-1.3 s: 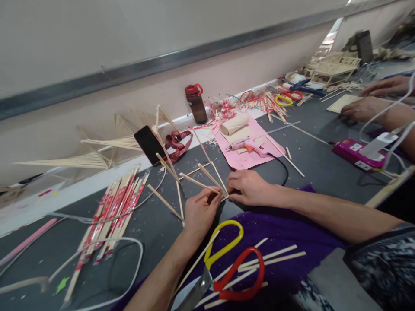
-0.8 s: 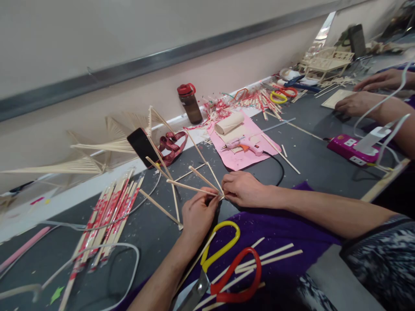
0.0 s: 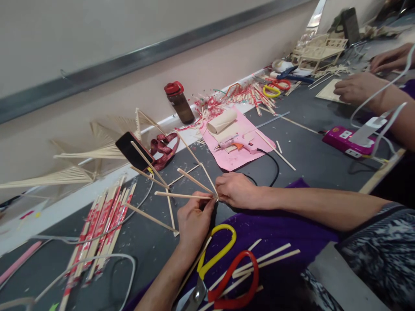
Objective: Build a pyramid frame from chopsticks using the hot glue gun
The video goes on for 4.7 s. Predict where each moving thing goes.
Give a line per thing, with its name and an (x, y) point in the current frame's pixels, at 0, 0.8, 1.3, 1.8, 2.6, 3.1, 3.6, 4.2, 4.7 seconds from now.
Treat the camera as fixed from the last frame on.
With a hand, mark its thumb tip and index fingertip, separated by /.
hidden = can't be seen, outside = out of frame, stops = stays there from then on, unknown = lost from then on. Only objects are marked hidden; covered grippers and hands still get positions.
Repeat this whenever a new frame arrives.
left hand: (214, 198)/(213, 200) (215, 198)/(213, 199) (215, 198)/(213, 199) (214, 198)/(214, 199) (206, 203)/(205, 195) (175, 211)/(172, 202) (113, 243)/(112, 233) (135, 247)/(139, 245) (128, 244)/(133, 237)
right hand: (220, 196)/(222, 197) (219, 196)/(221, 198) (219, 196)/(222, 198) (219, 197)/(221, 197) (224, 196)/(226, 195) (237, 160)/(232, 163) (284, 103)/(278, 105) (243, 151)/(236, 147) (240, 156)/(233, 149)

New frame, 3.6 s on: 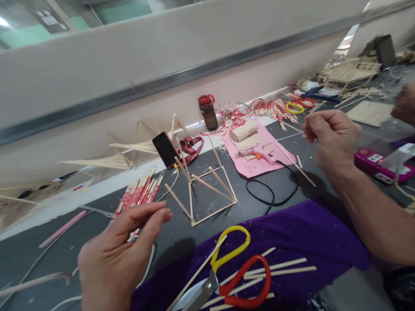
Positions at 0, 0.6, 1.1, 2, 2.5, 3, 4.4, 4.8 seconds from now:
left hand: (160, 213)/(157, 206) (166, 224)/(167, 225) (161, 221)/(162, 217) (170, 194)/(172, 183) (181, 192)/(183, 186) (181, 192)/(183, 188) (182, 198)/(181, 180) (178, 200)/(178, 182)
right hand: (310, 120)/(303, 121) (265, 159)/(259, 155) (262, 163)/(255, 155) (255, 169)/(246, 161) (229, 189)/(218, 167) (215, 202)/(203, 181) (193, 195)/(195, 196) (193, 196)/(195, 198)

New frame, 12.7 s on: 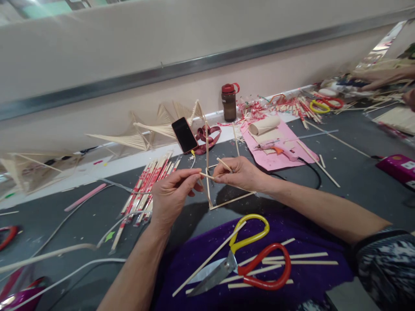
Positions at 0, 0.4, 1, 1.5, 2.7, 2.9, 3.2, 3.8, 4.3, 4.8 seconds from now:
chopstick pyramid frame: (225, 180) (226, 179) (226, 179) (226, 177) (224, 181) (225, 182) (224, 181) (219, 187) (219, 181) (224, 178)
right hand: (216, 180)/(216, 183) (216, 180)/(215, 183) (245, 180)/(241, 176) (256, 191)/(254, 192) (253, 186)/(251, 188) (251, 186)/(249, 188) (249, 188)/(247, 190) (225, 238)/(228, 237) (232, 203)/(231, 205) (277, 146)/(277, 146)

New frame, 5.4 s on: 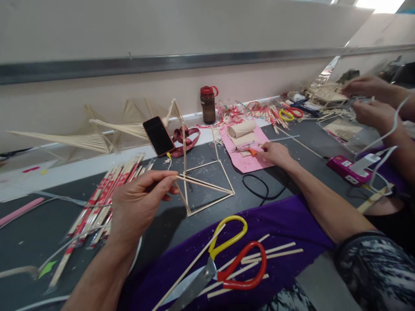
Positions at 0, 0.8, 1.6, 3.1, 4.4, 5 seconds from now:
pink hot glue gun: (254, 149) (247, 146) (223, 164) (219, 163) (218, 167) (250, 130)
left hand: (177, 175)/(178, 174) (177, 178)/(179, 176) (180, 183)/(178, 172) stops
right hand: (257, 153)/(262, 152) (250, 163)/(247, 157) (225, 182)/(222, 175) (222, 178)/(222, 177) (222, 181)/(220, 175) (250, 150)/(251, 149)

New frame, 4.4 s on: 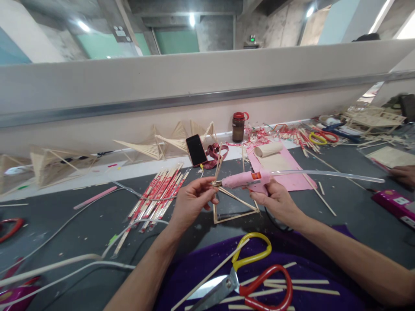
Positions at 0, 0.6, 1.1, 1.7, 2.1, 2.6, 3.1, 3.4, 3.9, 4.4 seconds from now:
pink hot glue gun: (250, 180) (280, 152) (284, 168) stops
left hand: (219, 190)/(216, 181) (218, 190)/(216, 180) (218, 188)/(215, 179) (219, 190)/(216, 180) (218, 189)/(214, 176) (216, 189)/(214, 178) (216, 189)/(214, 177) (214, 189)/(214, 179) (216, 188)/(210, 172) (216, 189)/(214, 178)
right hand: (251, 193)/(249, 188) (279, 169)/(280, 168) (282, 168)/(287, 172) (227, 194)/(223, 190) (229, 190)/(227, 193) stops

